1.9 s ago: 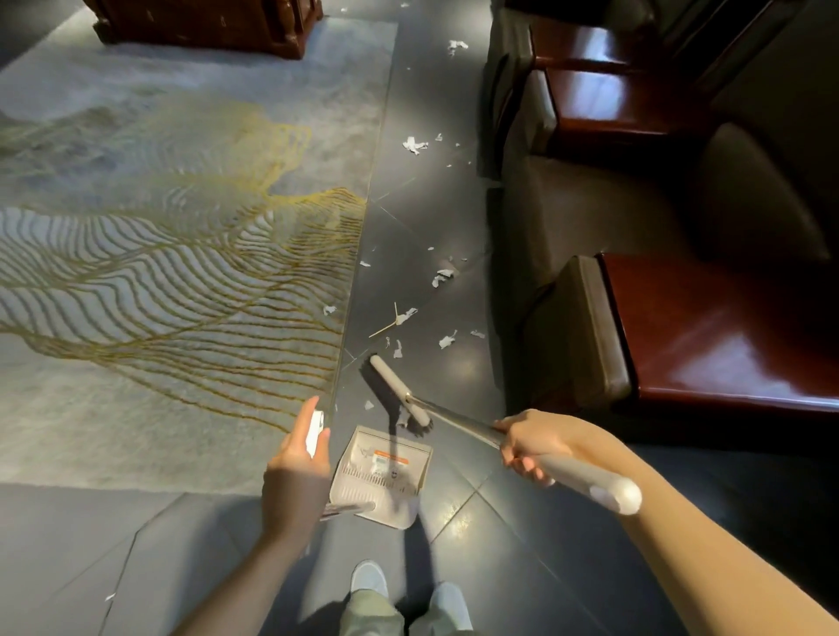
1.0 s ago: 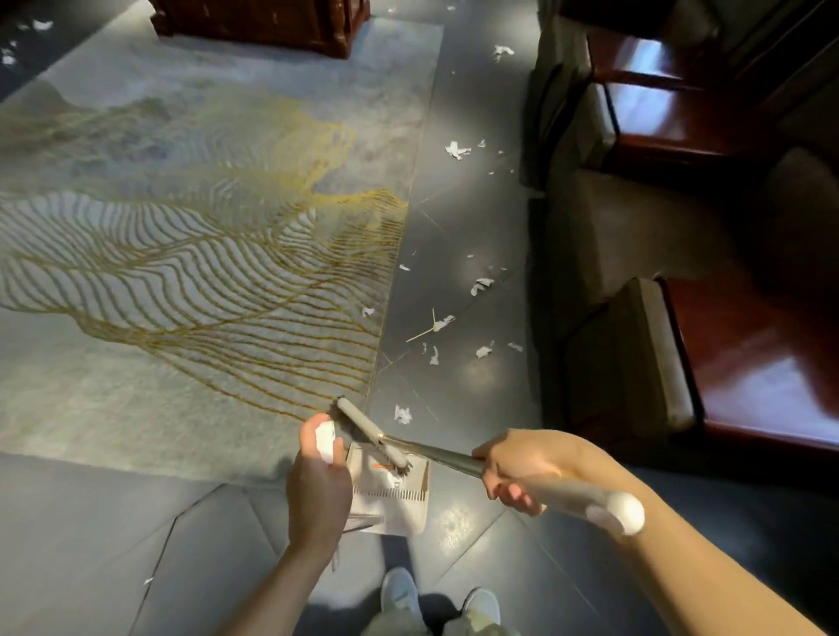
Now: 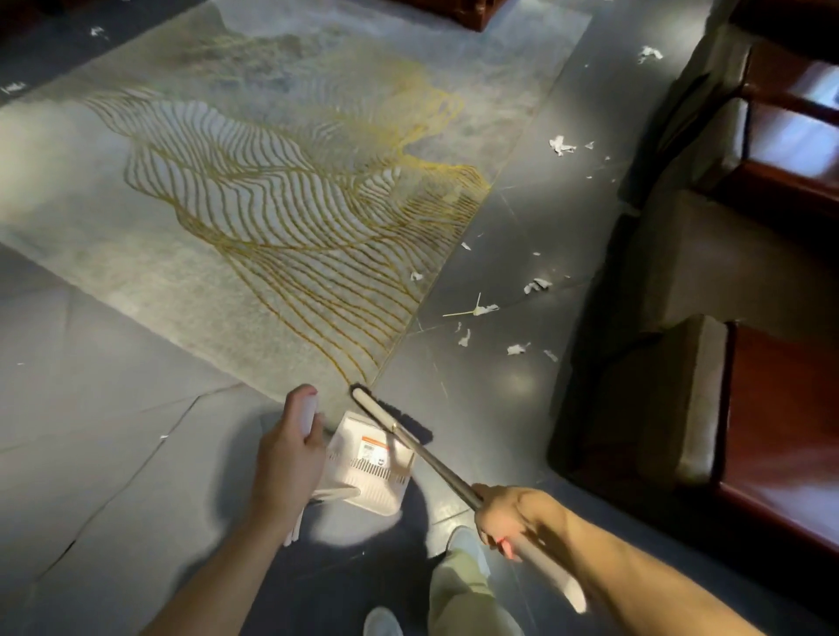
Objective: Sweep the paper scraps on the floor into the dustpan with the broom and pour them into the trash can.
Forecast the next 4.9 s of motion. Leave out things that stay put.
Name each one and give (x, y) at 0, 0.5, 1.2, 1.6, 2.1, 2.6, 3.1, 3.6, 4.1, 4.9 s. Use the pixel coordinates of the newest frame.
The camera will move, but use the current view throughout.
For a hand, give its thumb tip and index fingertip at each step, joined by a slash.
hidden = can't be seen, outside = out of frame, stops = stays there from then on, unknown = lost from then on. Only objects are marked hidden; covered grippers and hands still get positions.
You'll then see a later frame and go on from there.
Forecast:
broom with metal shaft and beige grip: (450, 477) (457, 511) (371, 584) (305, 584) (331, 626) (526, 398) (599, 259) (571, 264) (571, 290) (628, 317)
beige long-handled dustpan: (368, 463) (338, 561) outside outside outside (431, 411) (510, 287) (513, 244) (506, 256) (516, 293)
left hand: (322, 414)/(318, 393) (274, 488)/(269, 468) outside/(175, 620) outside outside/(113, 630) (347, 369)/(348, 353) (459, 245)/(459, 233) (473, 215)/(471, 204) (482, 210)/(480, 200) (480, 250)/(479, 238)
right hand: (482, 528)/(470, 494) (502, 556)/(491, 555) outside/(400, 630) outside/(338, 635) outside (563, 445)/(536, 426) (609, 287)/(600, 277) (588, 295)/(575, 274) (609, 320)/(575, 304) (646, 353)/(635, 342)

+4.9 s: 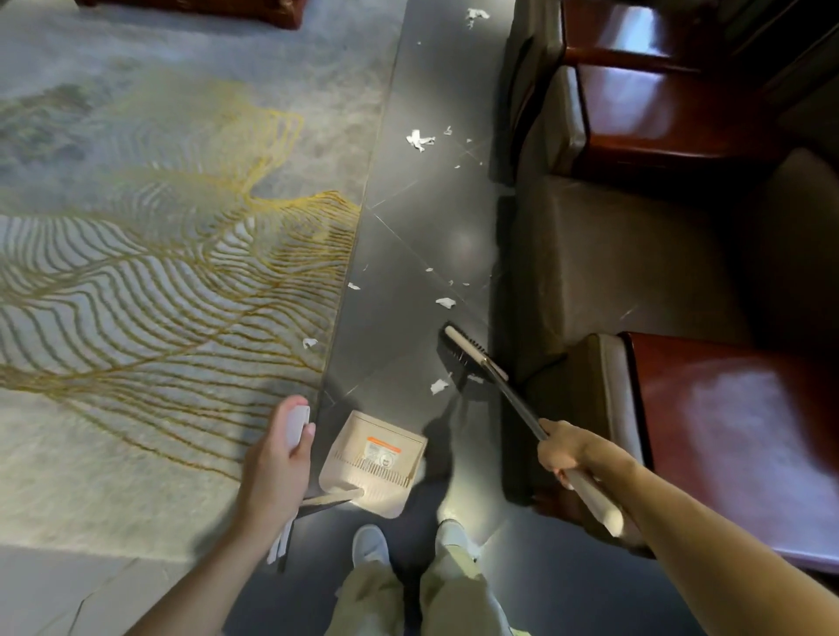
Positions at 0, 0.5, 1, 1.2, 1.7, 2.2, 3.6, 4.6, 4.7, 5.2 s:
broom with metal shaft and beige grip: (519, 408) (479, 461) (381, 350) (342, 312) (278, 317) (345, 234) (451, 192) (468, 234) (465, 233) (469, 275)
beige long-handled dustpan: (375, 463) (411, 461) (326, 422) (268, 382) (224, 336) (263, 290) (383, 222) (416, 205) (413, 210) (395, 288)
left hand: (309, 425)/(307, 404) (336, 413)/(332, 392) (205, 415)/(198, 398) (146, 377)/(140, 361) (134, 291)/(129, 278) (177, 252)/(176, 237) (323, 184)/(316, 177) (390, 151)/(390, 139) (387, 157)/(387, 145) (340, 243)/(335, 227)
right hand: (548, 460)/(536, 431) (513, 496)/(485, 487) (421, 383)/(396, 370) (374, 340)/(360, 342) (307, 338)/(302, 345) (381, 249)/(364, 257) (489, 199)/(459, 208) (488, 250)/(481, 256) (486, 247)/(480, 256) (499, 304)/(476, 300)

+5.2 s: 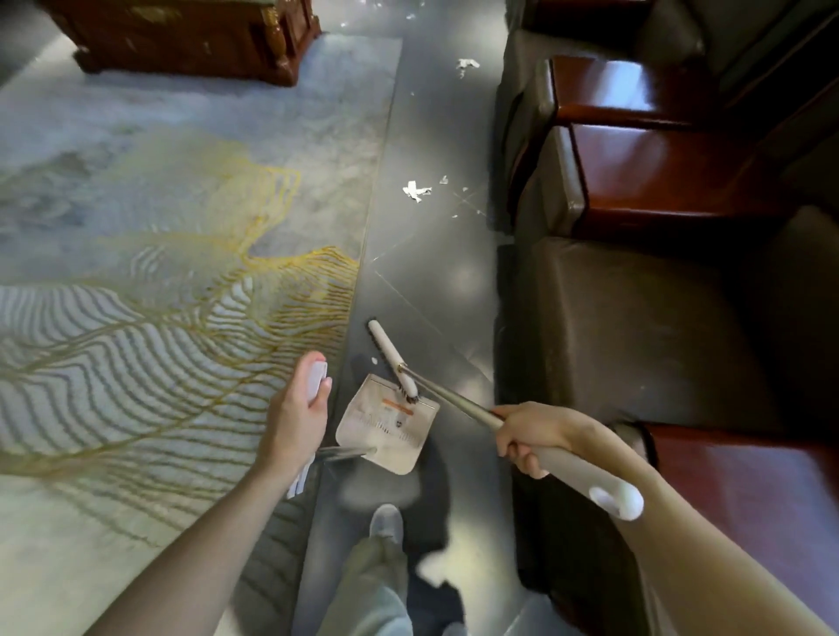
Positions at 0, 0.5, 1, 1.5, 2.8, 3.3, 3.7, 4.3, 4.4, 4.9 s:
broom with metal shaft and beige grip: (469, 408) (419, 557) outside (385, 464) (435, 242) (458, 159) (478, 88) (453, 94) (449, 93) (472, 69)
beige long-handled dustpan: (388, 424) outside outside (307, 545) (379, 230) (385, 140) (412, 81) (413, 67) (411, 64) (409, 56)
left hand: (325, 378)/(320, 358) outside outside (230, 512)/(225, 490) (321, 203)/(317, 192) (351, 113)/(349, 103) (383, 60)/(384, 52) (384, 39)/(383, 35) (386, 35)/(386, 32) (389, 32)/(391, 29)
right hand: (504, 450)/(479, 432) (451, 600)/(439, 595) outside (408, 511)/(403, 495) (460, 275)/(452, 264) (473, 179)/(470, 181) (487, 96)/(486, 104) (469, 99)/(467, 107) (469, 96)/(465, 104) (487, 71)/(484, 75)

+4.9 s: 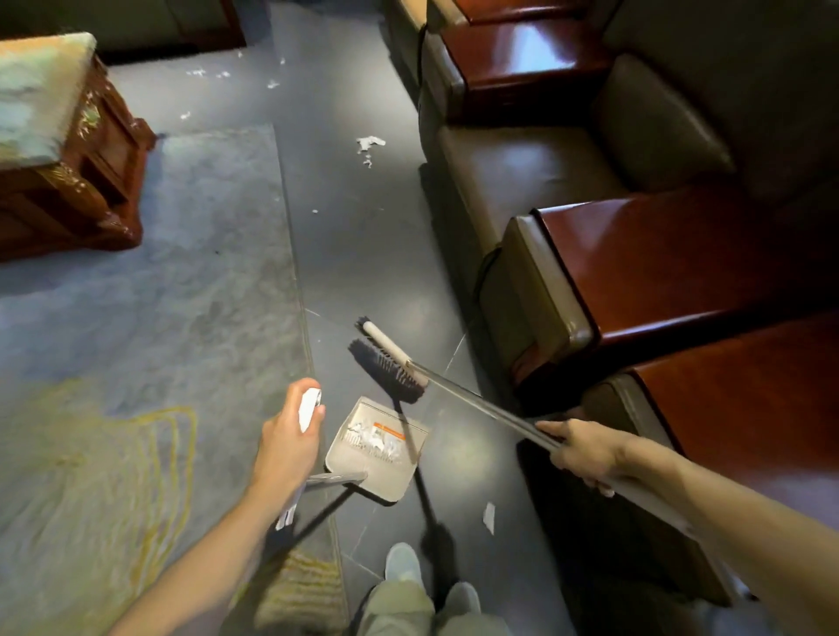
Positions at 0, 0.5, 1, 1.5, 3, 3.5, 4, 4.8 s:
broom with metal shaft and beige grip: (505, 417) (524, 476) outside outside (470, 425) (420, 417) (456, 374) (442, 287)
beige long-handled dustpan: (378, 449) (423, 501) (401, 577) outside (338, 416) (346, 406) (341, 411) (370, 291)
left hand: (317, 405)/(318, 391) (361, 434)/(364, 416) (359, 486)/(366, 468) (384, 542)/(396, 524) (305, 345)/(311, 332) (326, 340)/(332, 326) (308, 350)/(313, 337) (309, 246)/(308, 235)
right hand: (555, 456)/(529, 416) (547, 531)/(542, 510) outside outside (503, 471)/(500, 462) (427, 450)/(418, 454) (467, 402)/(464, 396) (481, 314)/(474, 317)

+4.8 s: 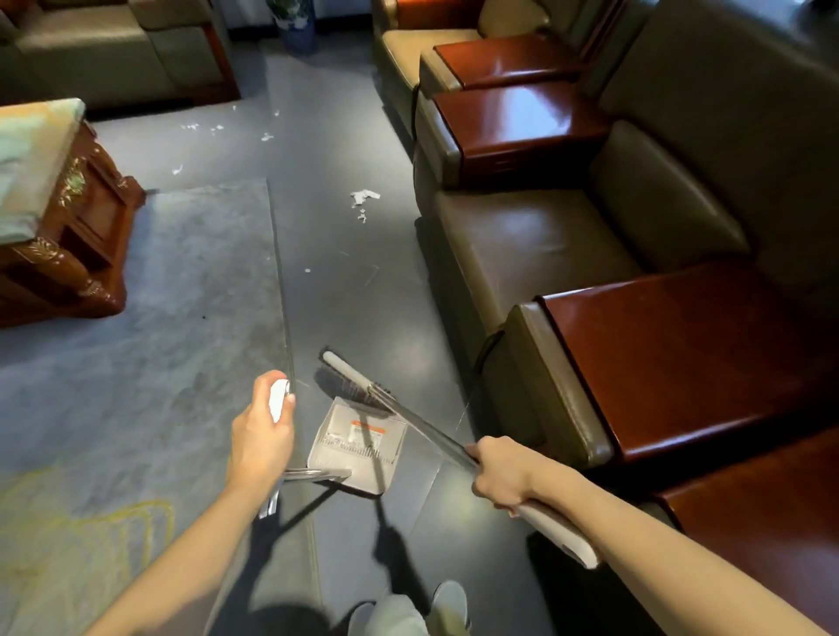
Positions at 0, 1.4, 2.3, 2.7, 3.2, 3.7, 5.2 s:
broom with metal shaft and beige grip: (443, 442) (328, 158) (282, 102) (265, 124) (275, 93) (327, 84) (347, 38)
beige long-handled dustpan: (358, 446) (296, 155) (247, 129) (236, 131) (240, 130) (279, 97) (304, 35)
left hand: (286, 397)/(285, 383) (246, 142)/(241, 138) (197, 117)/(191, 115) (172, 118)/(166, 116) (186, 113)/(181, 113) (246, 83)/(243, 78) (276, 19)/(273, 18)
right hand: (490, 485)/(482, 480) (344, 161)/(341, 167) (303, 98)/(301, 112) (283, 120)/(285, 130) (298, 81)/(294, 100) (341, 88)/(340, 94) (353, 41)/(354, 47)

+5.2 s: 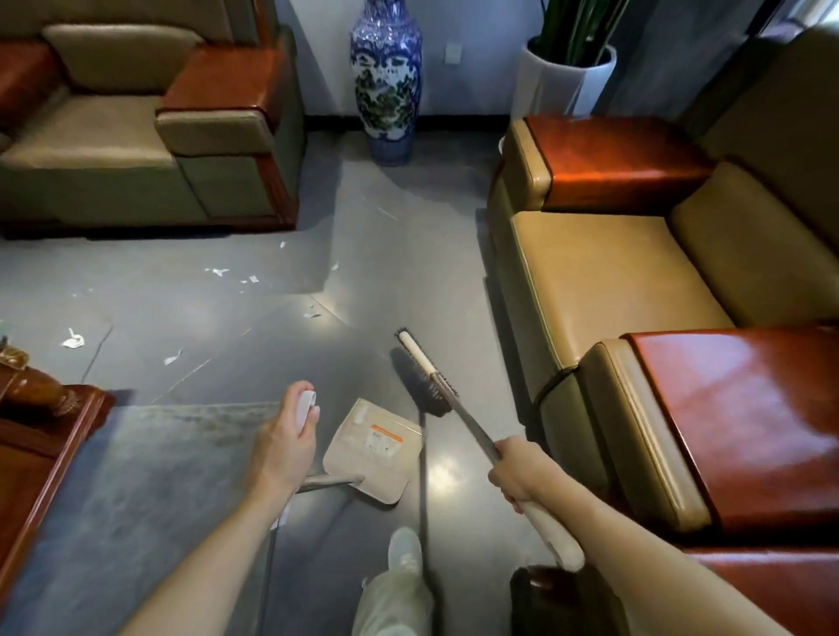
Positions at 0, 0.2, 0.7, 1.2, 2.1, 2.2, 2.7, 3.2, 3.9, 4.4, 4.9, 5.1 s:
broom with metal shaft and beige grip: (478, 434) (467, 385) (396, 314) (358, 201) (304, 165) (298, 161) (273, 130) (275, 138) (225, 118) (231, 132) (178, 116) (149, 132)
beige long-handled dustpan: (375, 450) (361, 392) (334, 330) (306, 232) (282, 180) (274, 173) (236, 139) (230, 132) (223, 134) (209, 123) (182, 132) (163, 153)
left hand: (313, 408)/(308, 392) (305, 343)/(303, 331) (293, 284)/(291, 276) (251, 216)/(246, 210) (222, 169)/(217, 165) (220, 166)/(215, 157) (194, 140)/(189, 134) (184, 132)/(175, 130) (180, 141)/(173, 136) (164, 129)/(154, 127) (141, 142)/(132, 143) (118, 164)/(109, 168)
right hand: (495, 472)/(491, 458) (487, 419)/(482, 409) (425, 326)/(417, 325) (383, 207)/(379, 218) (328, 161)/(325, 169) (321, 157)/(320, 168) (296, 130)/(296, 137) (296, 138)/(290, 145) (247, 111)/(245, 122) (251, 115)/(250, 131) (202, 99)/(198, 120) (174, 119)/(171, 135)

